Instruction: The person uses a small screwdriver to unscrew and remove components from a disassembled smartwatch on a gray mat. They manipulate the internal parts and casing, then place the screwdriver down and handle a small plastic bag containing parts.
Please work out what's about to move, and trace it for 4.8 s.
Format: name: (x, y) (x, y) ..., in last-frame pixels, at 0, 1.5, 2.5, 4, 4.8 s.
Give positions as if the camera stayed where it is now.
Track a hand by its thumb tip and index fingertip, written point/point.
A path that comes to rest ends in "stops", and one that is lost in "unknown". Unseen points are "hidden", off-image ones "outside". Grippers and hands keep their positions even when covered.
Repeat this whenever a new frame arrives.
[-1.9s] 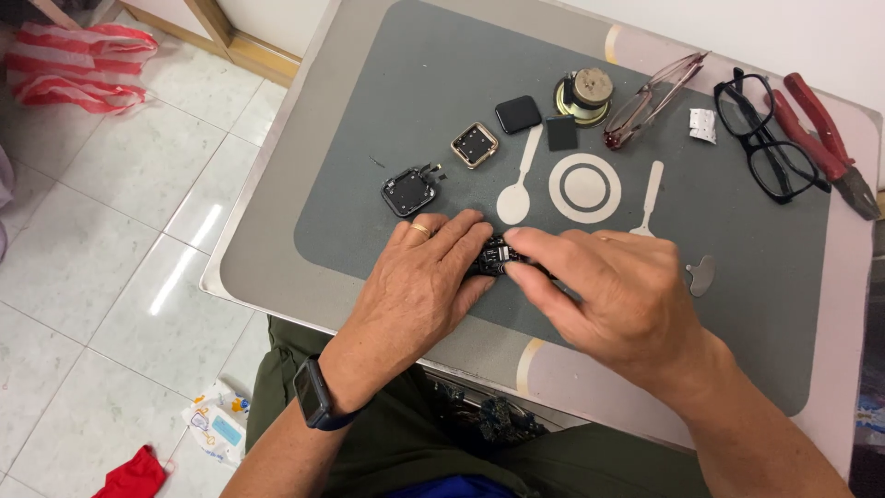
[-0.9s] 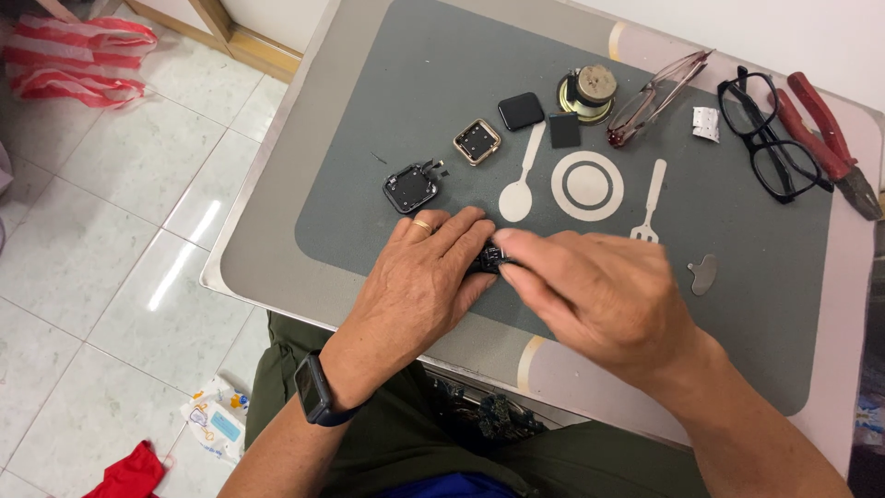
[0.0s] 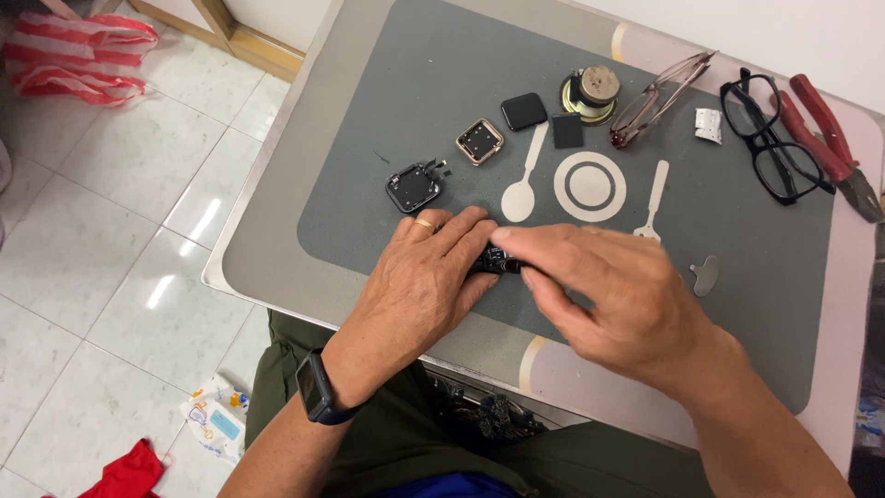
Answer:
right hand: (526, 264)/(505, 238) (530, 272)/(486, 257) (530, 265)/(503, 235) (522, 263)/(529, 243) (538, 267)/(519, 244)

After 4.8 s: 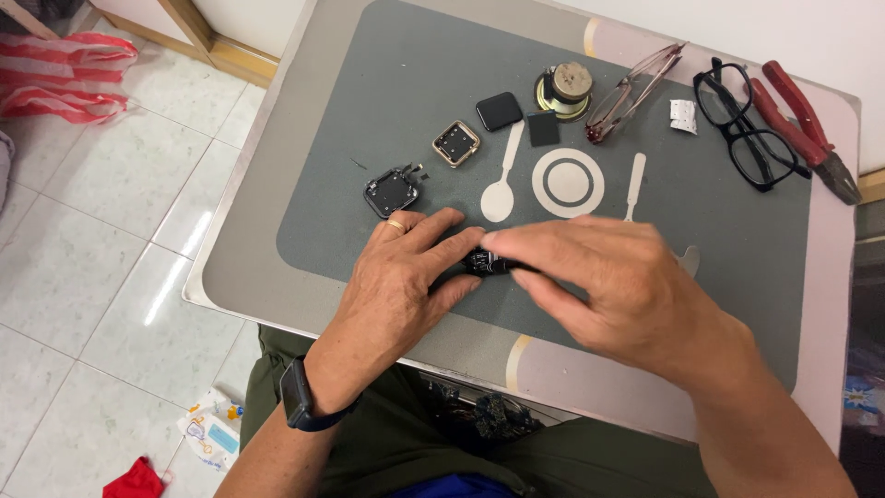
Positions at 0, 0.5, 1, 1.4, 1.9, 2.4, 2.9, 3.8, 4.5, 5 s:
opened black smartwatch body: (485, 261) (481, 259) (479, 259) (471, 265) (474, 260) (474, 260) (484, 241) (480, 256) stops
right hand: (515, 267)/(493, 245) (507, 267)/(493, 240) (495, 267)/(484, 257) (508, 259)/(476, 249) (488, 275)/(486, 251) (495, 256)/(489, 244) (507, 276)/(466, 263) (496, 261)/(501, 242) (474, 271)/(487, 247) (512, 255)/(473, 256)

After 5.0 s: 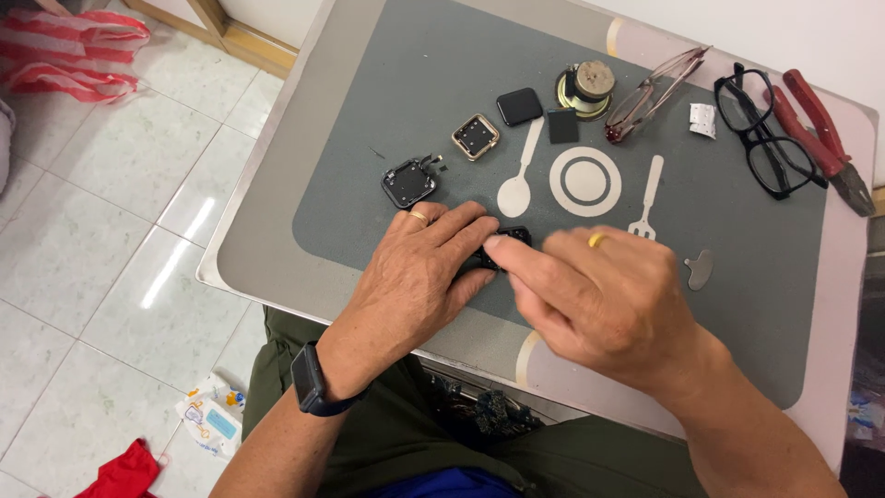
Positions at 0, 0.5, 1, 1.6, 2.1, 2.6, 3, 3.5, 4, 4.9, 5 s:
right hand: (535, 249)/(498, 247) (527, 255)/(497, 242) (507, 272)/(499, 254) (546, 259)/(499, 241) (507, 264)/(510, 243) (532, 267)/(484, 259) (530, 267)/(489, 252) (508, 263)/(509, 244) (521, 273)/(482, 263) (513, 262)/(503, 246) (528, 267)/(488, 257)

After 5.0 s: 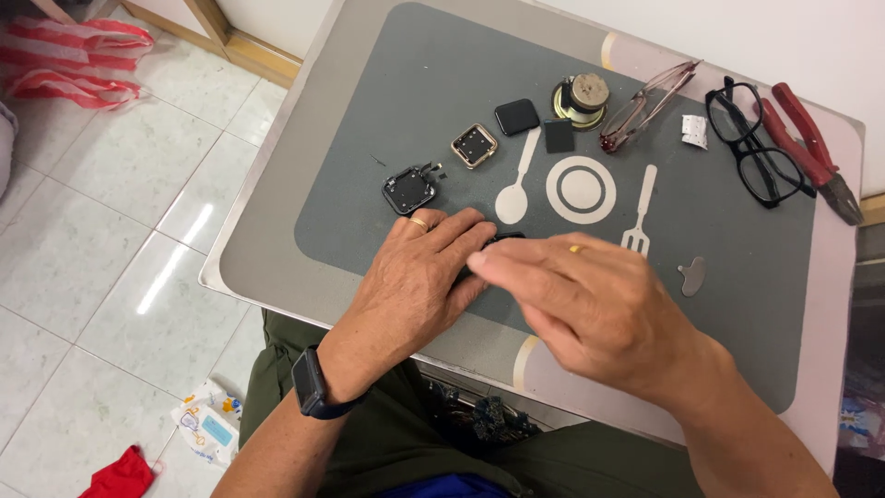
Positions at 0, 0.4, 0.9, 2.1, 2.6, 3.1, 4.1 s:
opened black smartwatch body: (502, 241) (502, 244) (493, 253) (487, 259) (490, 253) (488, 257) (499, 247)
right hand: (524, 271)/(486, 261) (520, 272)/(493, 260) (497, 278)/(501, 254) (525, 253)/(493, 240) (508, 267)/(489, 251) (502, 271)/(503, 244) (505, 269)/(483, 257)

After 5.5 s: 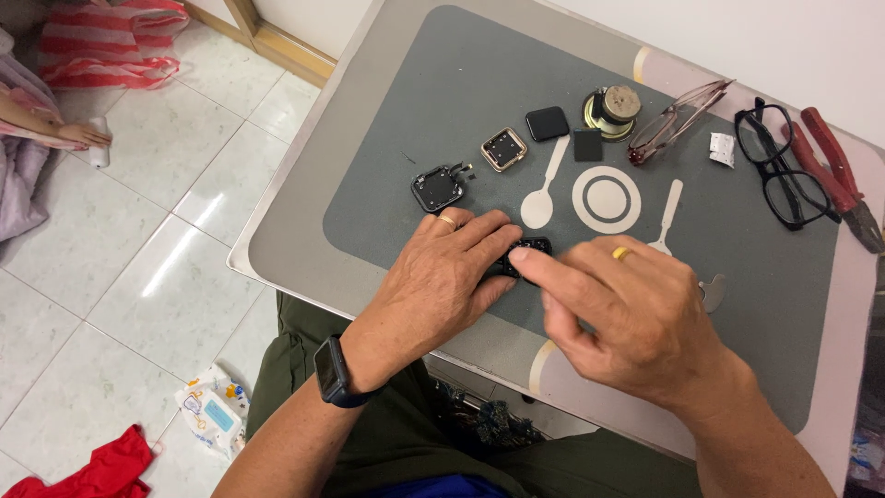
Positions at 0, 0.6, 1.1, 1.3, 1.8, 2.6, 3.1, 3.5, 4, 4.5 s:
right hand: (568, 273)/(520, 258) (539, 274)/(525, 256) (557, 284)/(516, 269) (548, 261)/(539, 253) (545, 278)/(524, 262) (544, 281)/(531, 249) (526, 279)/(523, 259) (533, 282)/(529, 249) (550, 281)/(517, 263) (526, 286)/(525, 260)

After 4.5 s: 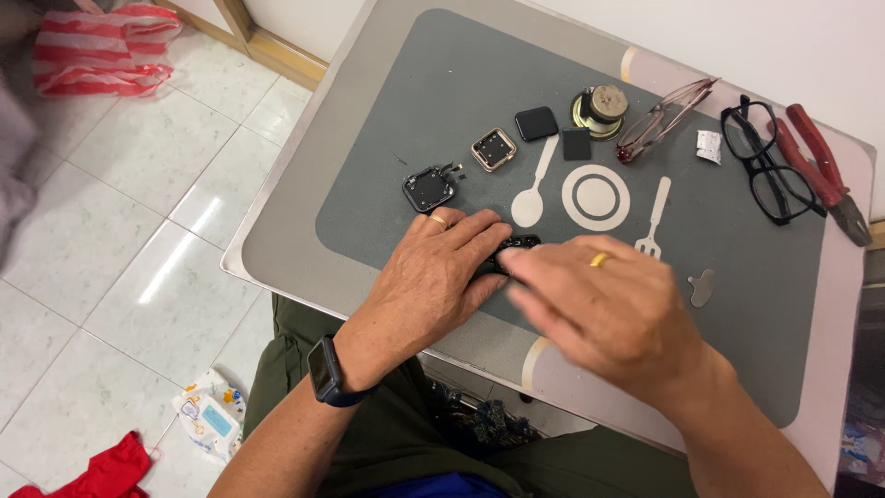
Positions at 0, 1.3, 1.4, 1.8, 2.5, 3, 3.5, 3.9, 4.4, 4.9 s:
right hand: (515, 283)/(512, 256) (540, 279)/(505, 255) (527, 271)/(519, 249) (525, 268)/(526, 249) (527, 271)/(525, 251) (541, 276)/(499, 266) (518, 279)/(518, 248) (539, 280)/(512, 254) (523, 274)/(520, 251) (539, 270)/(523, 247)

